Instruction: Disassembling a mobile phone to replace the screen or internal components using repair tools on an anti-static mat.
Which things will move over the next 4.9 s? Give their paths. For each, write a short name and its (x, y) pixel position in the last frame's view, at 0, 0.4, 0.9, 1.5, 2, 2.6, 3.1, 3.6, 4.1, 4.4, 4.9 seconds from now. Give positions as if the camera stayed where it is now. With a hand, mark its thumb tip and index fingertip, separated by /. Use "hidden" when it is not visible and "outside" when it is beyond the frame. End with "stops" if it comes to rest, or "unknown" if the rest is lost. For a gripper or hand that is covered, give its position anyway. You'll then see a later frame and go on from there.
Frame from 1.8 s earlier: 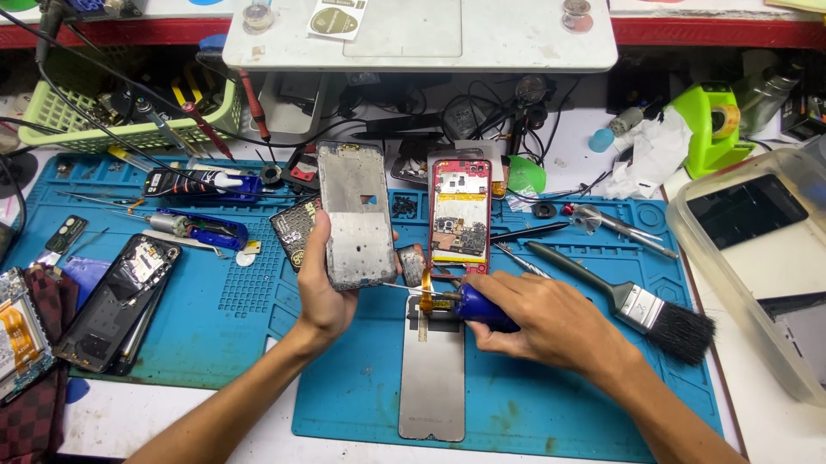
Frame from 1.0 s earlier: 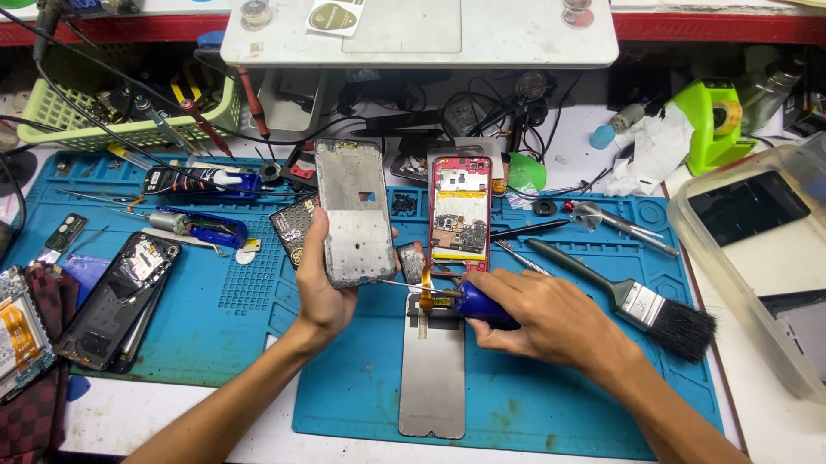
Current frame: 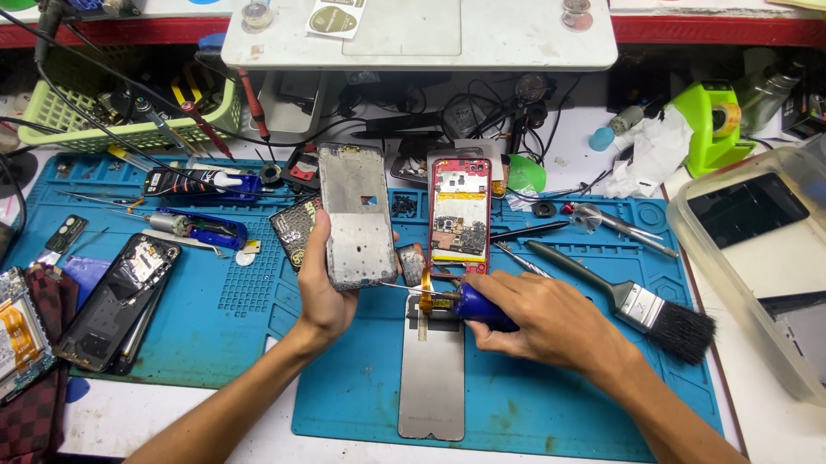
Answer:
left hand: (317, 215)/(373, 207) (319, 215)/(374, 206) (316, 216)/(374, 209) (318, 217)/(374, 205) (315, 216)/(370, 202) (317, 216)/(375, 205) (321, 216)/(377, 208) (315, 215)/(375, 208) (320, 216)/(384, 215) (330, 219)/(398, 231) (324, 217)/(398, 234)

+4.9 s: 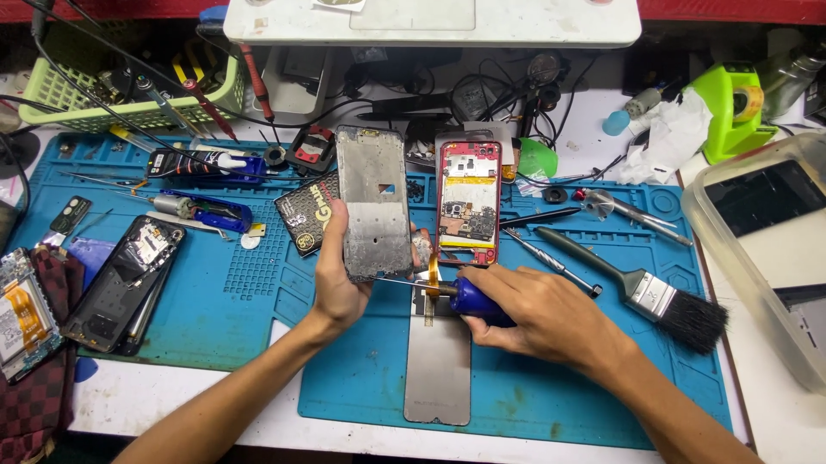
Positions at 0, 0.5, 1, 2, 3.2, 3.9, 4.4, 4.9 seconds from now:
gray metal phone midframe: (374, 204) (369, 201) (375, 205) (389, 213) (383, 211) (364, 202) (369, 197) (372, 199)
blue rotary glue remover tool: (476, 299) (478, 299) (473, 306) (473, 304) (470, 308) (494, 272) (494, 272) (502, 263)
left hand: (332, 201)/(406, 219) (325, 204)/(394, 210) (334, 206)/(403, 213) (347, 211)/(406, 213) (336, 209)/(387, 199) (367, 212)/(393, 202) (387, 223)/(390, 212) (401, 215)/(390, 184)
right hand: (467, 321)/(460, 274) (470, 319)/(460, 273) (464, 328)/(456, 280) (465, 322)/(457, 277) (462, 326)/(454, 281) (477, 289)/(479, 244) (478, 291)/(485, 245) (480, 279)/(492, 235)

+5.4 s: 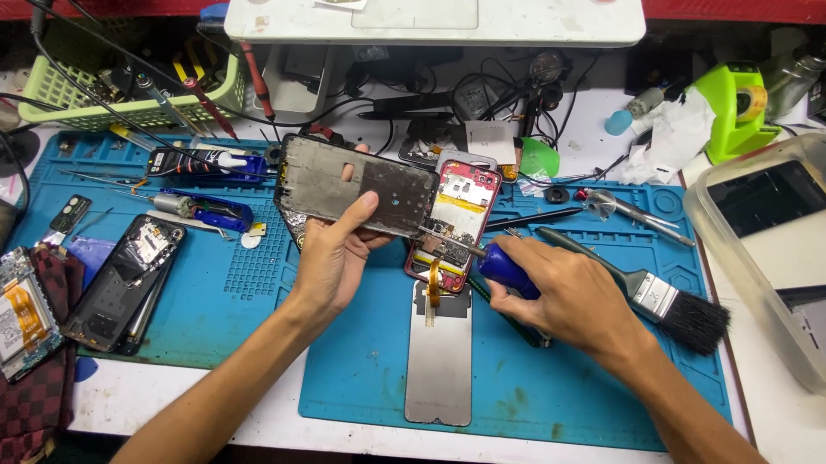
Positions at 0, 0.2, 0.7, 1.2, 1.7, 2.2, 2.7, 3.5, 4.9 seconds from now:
gray metal phone midframe: (357, 188) (347, 183) (344, 179) (342, 179) (343, 180) (342, 182) (342, 181) (343, 181) (390, 204)
blue rotary glue remover tool: (505, 268) (503, 273) (505, 273) (502, 271) (505, 270) (503, 270) (504, 272) (507, 273) (500, 289)
left hand: (377, 184)/(372, 179) (367, 177)/(359, 171) (365, 178)/(357, 173) (367, 178)/(353, 167) (362, 178)/(355, 170) (364, 181)/(351, 163) (367, 179)/(355, 164) (370, 181)/(358, 164) (409, 221)/(406, 201)
right hand: (485, 288)/(493, 244) (484, 295)/(491, 250) (485, 292)/(492, 248) (485, 287)/(493, 247) (486, 289)/(494, 248) (484, 291)/(493, 248) (483, 291)/(492, 248) (487, 290)/(495, 249) (490, 308)/(490, 273)

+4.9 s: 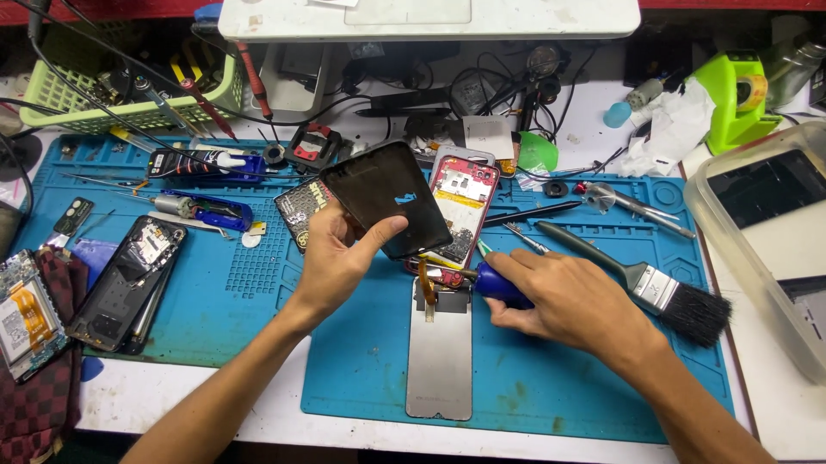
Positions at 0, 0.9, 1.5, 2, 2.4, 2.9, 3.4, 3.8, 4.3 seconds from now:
gray metal phone midframe: (386, 201) (381, 194) (360, 166) (384, 170) (396, 195) (386, 234) (372, 216) stops
blue rotary glue remover tool: (498, 285) (495, 285) (503, 259) (528, 242) (514, 253) (505, 258) (528, 240) (520, 246) (522, 244)
left hand: (405, 218)/(402, 198) (398, 210)/(394, 187) (339, 176)/(357, 162) (356, 187)/(377, 177) (278, 170)/(404, 164) (355, 199)/(435, 221) (356, 182)/(421, 200) (357, 191)/(409, 204) (363, 196)/(410, 213)
right hand: (488, 304)/(488, 268) (482, 304)/(479, 267) (480, 273)/(485, 229) (508, 253)/(508, 219) (489, 269)/(495, 228) (480, 277)/(491, 229) (503, 253)/(521, 216) (493, 260)/(513, 224) (496, 258)/(516, 222)

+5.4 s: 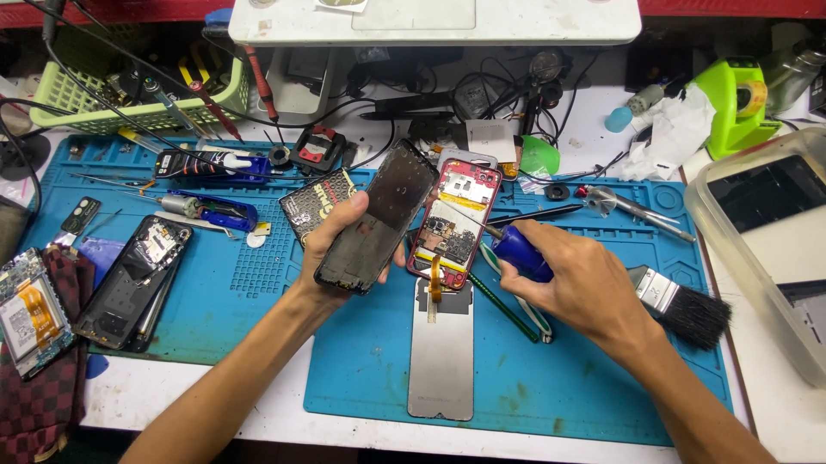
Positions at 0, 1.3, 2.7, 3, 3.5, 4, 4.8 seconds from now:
gray metal phone midframe: (377, 217) (373, 215) (381, 239) (376, 239) (384, 235) (456, 298) (468, 324)
blue rotary glue remover tool: (520, 253) (526, 252) (529, 269) (528, 271) (525, 268) (524, 292) (515, 299)
left hand: (364, 195)/(412, 213) (357, 188)/(412, 207) (382, 185)/(431, 228) (370, 185)/(432, 229) (373, 193)/(431, 222) (436, 256)/(443, 208) (417, 251)/(405, 276)
right hand: (494, 268)/(510, 229) (500, 270)/(514, 228) (508, 293)/(506, 247) (508, 295)/(504, 250) (505, 287)/(497, 253) (520, 287)/(481, 279) (498, 311)/(474, 302)

